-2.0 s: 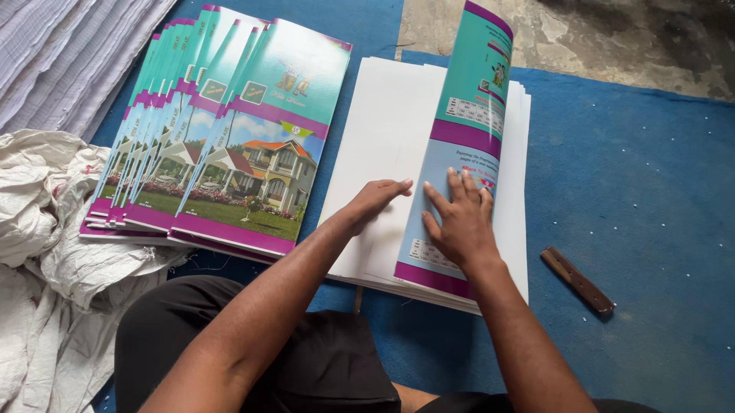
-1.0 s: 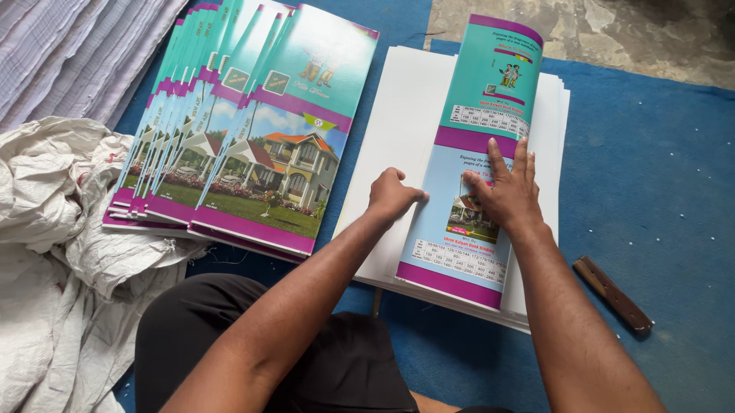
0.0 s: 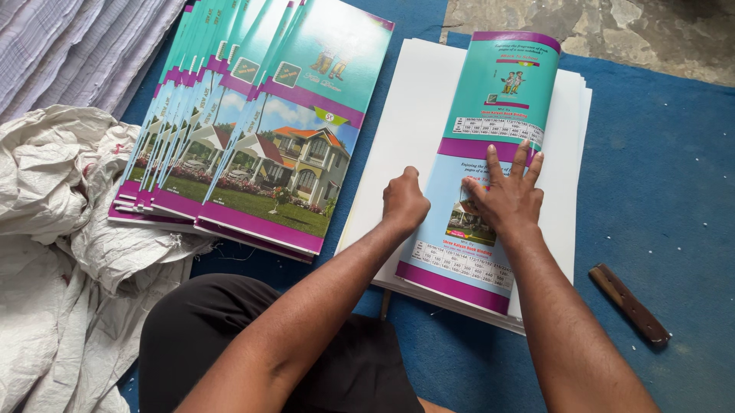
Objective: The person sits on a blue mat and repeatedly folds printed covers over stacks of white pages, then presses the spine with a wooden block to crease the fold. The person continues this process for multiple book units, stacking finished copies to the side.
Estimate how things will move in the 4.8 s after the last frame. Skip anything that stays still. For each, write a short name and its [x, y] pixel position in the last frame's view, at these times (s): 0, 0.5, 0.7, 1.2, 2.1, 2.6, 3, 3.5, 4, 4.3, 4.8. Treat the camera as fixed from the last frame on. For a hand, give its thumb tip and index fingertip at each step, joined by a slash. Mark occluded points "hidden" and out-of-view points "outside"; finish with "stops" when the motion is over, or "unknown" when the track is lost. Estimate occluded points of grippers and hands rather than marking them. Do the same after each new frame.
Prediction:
dark brown wooden block: [629, 304] [629, 304] [629, 304] [629, 304] [629, 304] [629, 304] [634, 288] [560, 213] [542, 196] [544, 158] [543, 115]
left hand: [414, 197]/[413, 177] [425, 197]/[435, 189] [440, 210]/[441, 192] [447, 221]/[460, 164] [446, 220]/[455, 173] [449, 222]/[454, 169] [450, 215]/[464, 177] [455, 212]/[467, 178] [457, 198]/[466, 177] [455, 198]/[466, 173] [455, 195]/[463, 169]
right hand: [463, 182]/[491, 150] [463, 184]/[490, 154] [461, 183]/[488, 153] [476, 180]/[511, 145] [498, 174]/[507, 163] [594, 248]/[599, 220] [609, 286]/[614, 268] [539, 215]/[525, 195] [526, 206]/[511, 184] [529, 174]/[513, 153] [528, 134]/[520, 112]

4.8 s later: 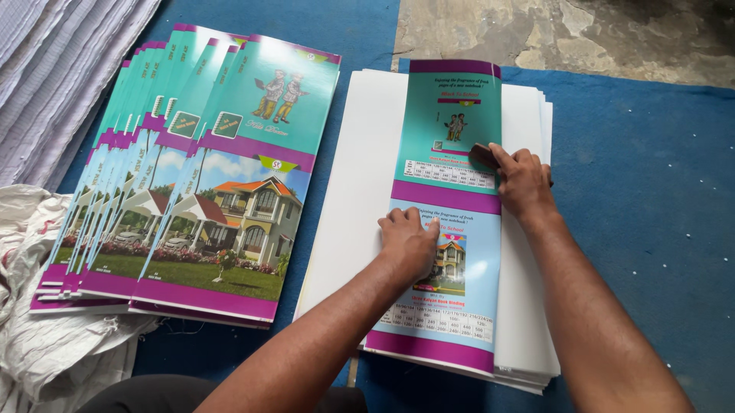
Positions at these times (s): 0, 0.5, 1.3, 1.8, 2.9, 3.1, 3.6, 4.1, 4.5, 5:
dark brown wooden block: [509, 166] [508, 134] [505, 102] [504, 131] [506, 220] [507, 221] [503, 240] [507, 291] [511, 341] [519, 375]
left hand: [426, 249]/[434, 218] [425, 249]/[432, 216] [412, 256]/[422, 218] [419, 243]/[428, 215] [417, 264]/[435, 221] [426, 248]/[437, 220] [425, 254]/[438, 220] [420, 269]/[438, 216] [420, 270]/[438, 217] [425, 250]/[434, 217]
right hand: [501, 171]/[491, 147] [501, 140]/[502, 118] [501, 110]/[509, 89] [494, 137]/[494, 113] [495, 212]/[487, 190] [497, 213]/[490, 191] [498, 234]/[486, 212] [495, 276]/[480, 255] [501, 315]/[477, 300] [504, 338]/[488, 332]

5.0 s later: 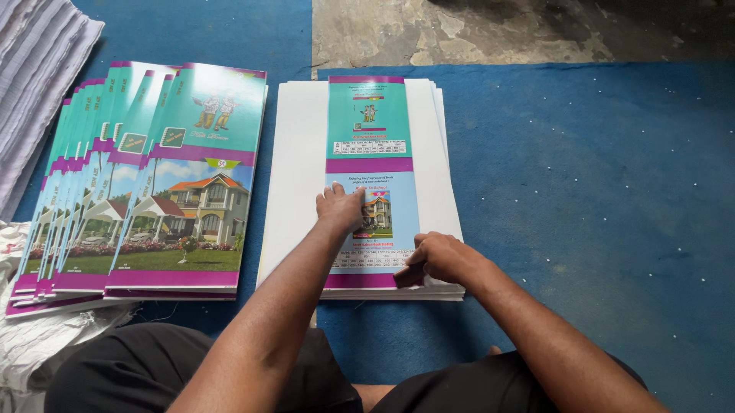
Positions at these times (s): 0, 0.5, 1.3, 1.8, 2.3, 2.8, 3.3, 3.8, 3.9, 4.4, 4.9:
dark brown wooden block: [421, 271] [426, 278] [492, 264] [517, 276] stops
teal and purple covered notebook: [370, 176] [367, 173] [358, 171] [338, 163] [326, 140] [273, 125] [205, 147] [204, 164] stops
left hand: [357, 213]/[362, 187] [356, 212]/[355, 205] [408, 244]/[383, 196] [361, 223]/[357, 197] [316, 184]/[311, 154] [229, 163]/[217, 137] [138, 179]/[139, 145] [141, 212]/[155, 201] [147, 218]/[155, 207] [174, 211]/[173, 203] [244, 213]/[245, 210]
right hand: [419, 262]/[409, 262] [432, 277]/[412, 272] [470, 240]/[478, 222] [431, 247]/[450, 235] [436, 245]/[452, 233] [438, 244]/[453, 233] [438, 243]/[454, 233] [432, 242]/[459, 237] [432, 243]/[459, 237] [433, 245]/[470, 227] [456, 219]/[461, 214]

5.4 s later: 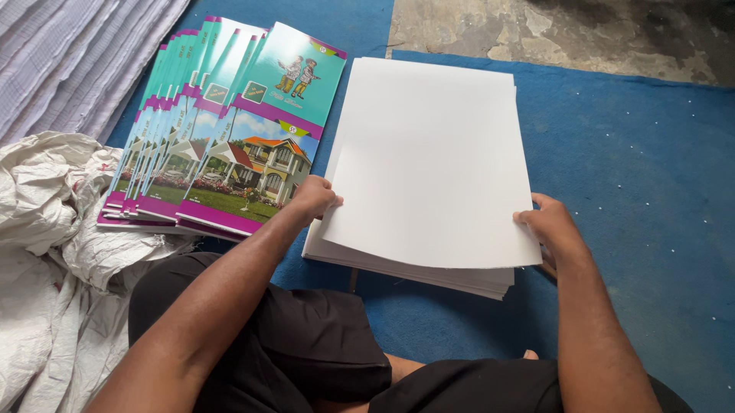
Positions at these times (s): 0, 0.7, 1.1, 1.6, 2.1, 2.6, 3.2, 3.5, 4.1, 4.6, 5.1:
teal and purple covered notebook: [431, 161] [459, 165] [446, 163] [445, 153] [434, 134] [425, 135] [426, 145] [427, 150] stops
left hand: [342, 200]/[336, 202] [373, 204]/[366, 193] [381, 213]/[365, 200] [378, 211]/[386, 200] [387, 154]/[392, 174] [391, 170]/[387, 179] [386, 181]/[360, 169] [379, 188]/[362, 172] [371, 181]/[365, 172] stops
right hand: [515, 216]/[526, 197] [532, 199]/[542, 190] [478, 195]/[498, 175] [411, 199]/[438, 169] [392, 195]/[399, 170] [407, 174]/[422, 146] [409, 170]/[436, 136] [406, 174]/[434, 140] [402, 179]/[430, 144] stops

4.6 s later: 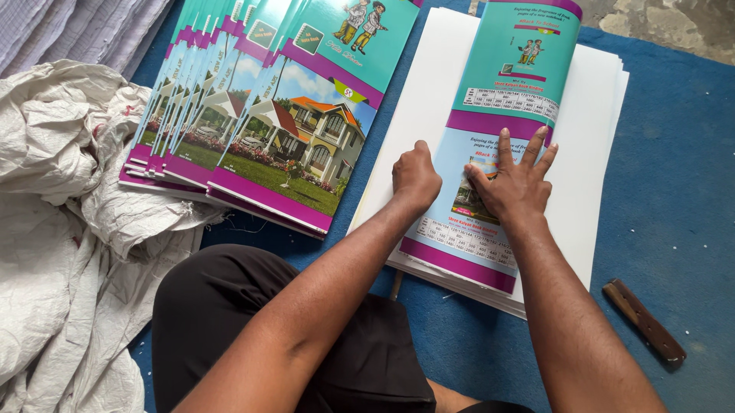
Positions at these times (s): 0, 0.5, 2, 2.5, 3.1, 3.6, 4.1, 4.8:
dark brown wooden block: [644, 321] [644, 321] [644, 321] [644, 321] [644, 321] [648, 300] [592, 197] [552, 153]
left hand: [426, 170]/[423, 159] [424, 172]/[422, 160] [462, 192]/[475, 155] [456, 200]/[473, 152] [459, 195]/[475, 151] [457, 197]/[476, 152] [459, 194]/[479, 148] [468, 178]/[489, 148]
right hand: [465, 171]/[505, 133] [466, 172]/[505, 133] [483, 163]/[506, 132] [496, 160]/[515, 128] [625, 263]/[626, 242] [623, 296]/[628, 280] [578, 198]/[562, 172] [535, 160]/[519, 143]

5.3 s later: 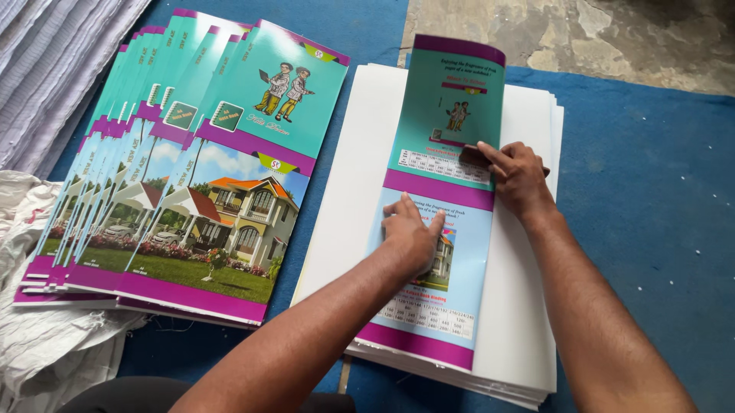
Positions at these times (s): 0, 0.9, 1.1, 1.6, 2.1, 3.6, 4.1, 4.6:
dark brown wooden block: [503, 164] [512, 101] [517, 99] [503, 114] [497, 162] [492, 350] [498, 371] [613, 354]
left hand: [425, 248]/[443, 210] [413, 282]/[435, 214] [412, 281]/[435, 213] [415, 255]/[434, 211] [421, 232]/[438, 201] [421, 259]/[419, 215] [429, 251]/[425, 230] [494, 311]/[462, 232]
right hand: [492, 171]/[478, 150] [507, 106]/[509, 83] [509, 101]/[520, 81] [496, 117]/[498, 94] [489, 162]/[488, 142] [487, 328]/[467, 313] [496, 350]/[473, 327] [585, 322]/[586, 297]

